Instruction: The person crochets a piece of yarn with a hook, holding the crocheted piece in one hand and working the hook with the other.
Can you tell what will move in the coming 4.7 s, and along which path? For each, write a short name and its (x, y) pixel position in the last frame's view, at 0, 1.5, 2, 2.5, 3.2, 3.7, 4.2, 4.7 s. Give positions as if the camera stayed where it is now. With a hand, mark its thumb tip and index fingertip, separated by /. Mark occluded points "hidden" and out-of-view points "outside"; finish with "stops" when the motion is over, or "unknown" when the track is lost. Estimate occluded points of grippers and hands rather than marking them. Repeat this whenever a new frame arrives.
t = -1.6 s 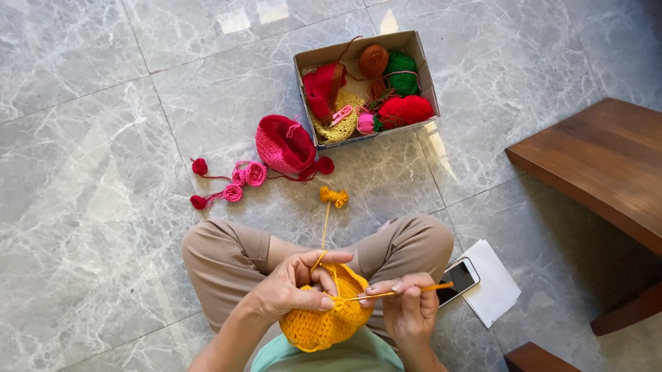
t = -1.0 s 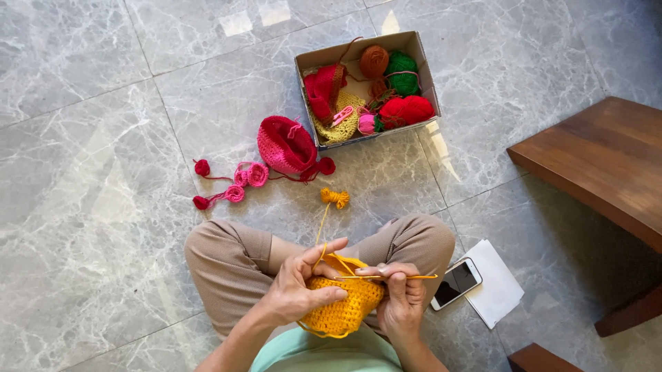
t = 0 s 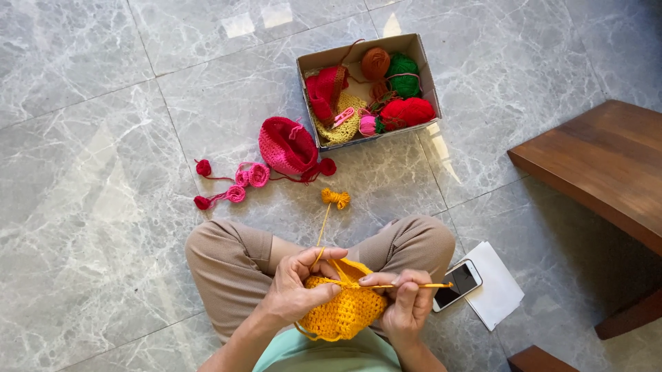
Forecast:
yellow crocheted piece: (343, 308) (341, 289) (338, 304) (345, 293) (336, 307) (344, 308) (343, 304) (332, 315)
orange crochet hook: (401, 286) (376, 316) (399, 300) (384, 292) (400, 297) (388, 297) (389, 302) (395, 294)
left hand: (334, 292)/(344, 255) (346, 295)/(342, 246) (332, 290)/(340, 261) (357, 296)/(330, 224) (339, 300)/(344, 247) (354, 299)/(352, 243) (352, 298)/(348, 238) (331, 307)/(352, 261)
right hand: (412, 288)/(401, 283) (358, 300)/(362, 293) (413, 310)/(403, 297) (376, 295)/(376, 287) (401, 302)/(396, 292) (379, 298)/(376, 288) (376, 302)/(375, 290) (410, 298)/(396, 290)

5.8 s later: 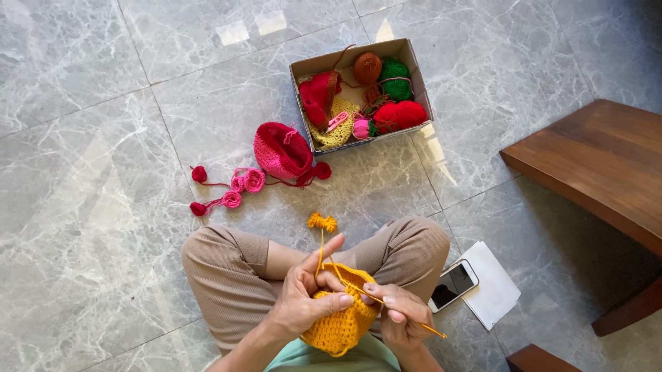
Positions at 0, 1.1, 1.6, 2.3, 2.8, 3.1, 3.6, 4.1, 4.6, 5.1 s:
yellow crocheted piece: (338, 315) (340, 302) (343, 296) (342, 306) (340, 305) (342, 299) (346, 307) (345, 296) (340, 308) (342, 314)
orange crochet hook: (395, 309) (396, 288) (375, 300) (392, 287) (393, 296) (393, 293) (401, 285) (383, 296) (379, 294) (384, 276)
left hand: (348, 303)/(341, 240) (341, 303)/(348, 253) (338, 301)/(337, 246) (331, 293)/(335, 247) (336, 284)/(338, 247) (329, 290)/(338, 259) (336, 292)/(341, 256) (338, 293)/(319, 227) (339, 296)/(315, 227) (335, 297)/(336, 237)
right hand: (394, 316)/(387, 303) (405, 285)/(394, 286) (363, 292)/(363, 285) (401, 287)/(392, 282) (397, 303)/(392, 293) (404, 299)/(399, 291) (417, 285)/(407, 280) (372, 294)/(372, 288) (364, 297)/(363, 284) (406, 270)/(391, 272)

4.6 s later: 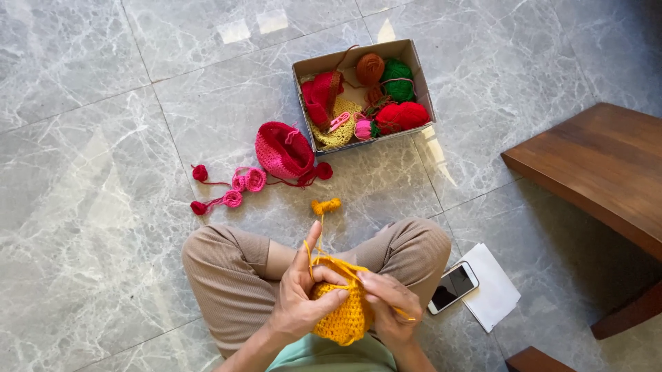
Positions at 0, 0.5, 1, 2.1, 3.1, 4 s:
yellow crocheted piece: (341, 308) (343, 313) (342, 287) (347, 289) (344, 281) (333, 318)
orange crochet hook: (381, 295) (385, 276) (383, 306) (370, 293) (379, 296) (396, 291)
left hand: (341, 295)/(316, 227) (337, 296)/(337, 237) (328, 283)/(325, 236) (350, 293)/(329, 234) (345, 288)/(328, 230) (322, 310)/(346, 273)
right hand: (365, 297)/(364, 284) (407, 270)/(392, 272) (375, 304)/(375, 299) (359, 293)/(359, 284) (370, 298)/(372, 289) (416, 287)/(401, 285)

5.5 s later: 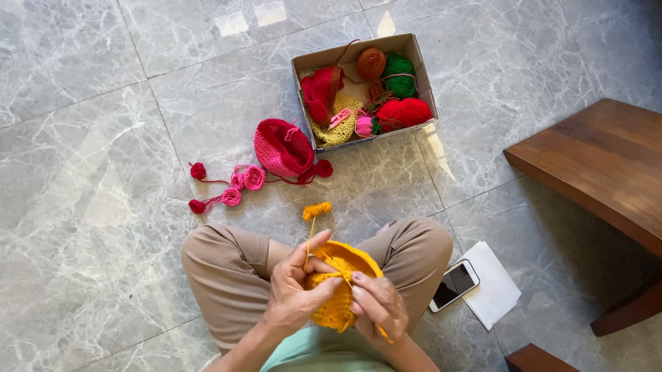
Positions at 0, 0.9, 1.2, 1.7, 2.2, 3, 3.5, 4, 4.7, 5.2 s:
yellow crocheted piece: (338, 289) (341, 295) (339, 289) (334, 297) (342, 283) (332, 315) (344, 298) (340, 306) (336, 298) (343, 295)
orange crochet hook: (367, 307) (375, 294) (380, 296) (394, 285) (371, 301) (392, 283) (386, 279) (380, 277) (373, 305) (384, 291)
left hand: (334, 285)/(326, 235) (348, 292)/(343, 242) (347, 293)/(341, 235) (333, 292)/(340, 251) (353, 288)/(336, 230) (325, 308)/(348, 265) (337, 296)/(339, 242) (333, 295)/(339, 247) (338, 286)/(338, 239) (339, 285)/(340, 250)
right hand: (351, 300)/(355, 292) (367, 295)/(367, 287) (368, 298)/(368, 287) (415, 287)/(398, 282) (359, 292)/(361, 287) (410, 277)/(397, 279) (394, 279)/(383, 276) (397, 277)/(382, 272) (359, 304)/(361, 296) (386, 295)/(383, 288)

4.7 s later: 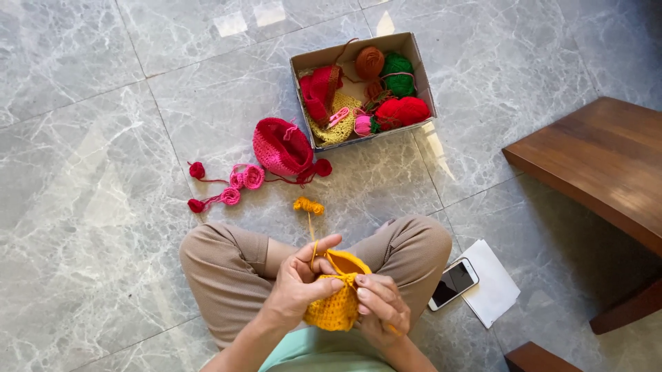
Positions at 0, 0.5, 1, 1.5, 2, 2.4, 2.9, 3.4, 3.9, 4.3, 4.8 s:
yellow crocheted piece: (335, 298) (342, 295) (343, 297) (345, 308) (346, 291) (333, 307) (333, 311) (344, 300) (341, 311) (344, 288) (344, 303)
orange crochet hook: (372, 305) (383, 290) (381, 300) (400, 287) (373, 300) (395, 290) (386, 280) (382, 280) (379, 275) (386, 301) (391, 302)
left hand: (337, 286)/(337, 239) (338, 285)/(339, 250) (347, 293)/(341, 235) (337, 289)/(343, 254) (353, 292)/(335, 233) (334, 298)/(342, 243) (334, 312)/(350, 270) (340, 294)/(338, 241) (337, 297)/(341, 245) (332, 283)/(332, 242) (340, 294)/(344, 245)
right hand: (359, 304)/(360, 296) (385, 295)/(382, 288) (370, 296)/(371, 291) (417, 290)/(408, 286) (363, 293)/(364, 286) (406, 297)/(397, 286) (405, 271)/(392, 273) (393, 283)/(383, 275) (398, 272)/(384, 268) (386, 300)/(384, 290) (397, 312)/(390, 297)

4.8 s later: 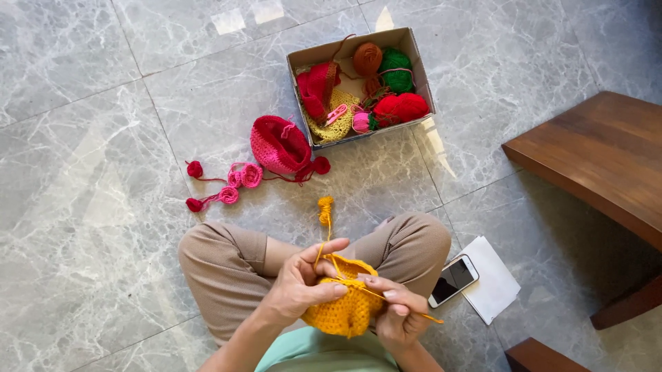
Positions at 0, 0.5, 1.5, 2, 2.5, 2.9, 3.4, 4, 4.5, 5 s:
yellow crocheted piece: (344, 302) (346, 291) (345, 293) (341, 298) (330, 318) (345, 300) (346, 304) (346, 278) (333, 286) (341, 281)
orange crochet hook: (391, 301) (385, 295) (384, 290) (386, 287) (391, 286) (386, 274) (387, 280) (377, 310) (398, 295) (368, 304)
left hand: (340, 293)/(344, 243) (348, 294)/(345, 244) (343, 288)/(335, 236) (341, 293)/(343, 237) (323, 313)/(343, 273) (338, 298)/(340, 239) (343, 294)/(343, 243) (337, 282)/(329, 237) (330, 287)/(336, 265) (349, 286)/(336, 233)
right hand: (398, 311)/(390, 296) (386, 305)/(380, 290) (394, 299)/(387, 288) (396, 296)/(389, 283) (411, 280)/(398, 282) (401, 275)/(386, 272) (395, 286)/(386, 276) (367, 310)/(369, 303) (416, 304)/(403, 292) (356, 292)/(358, 289)

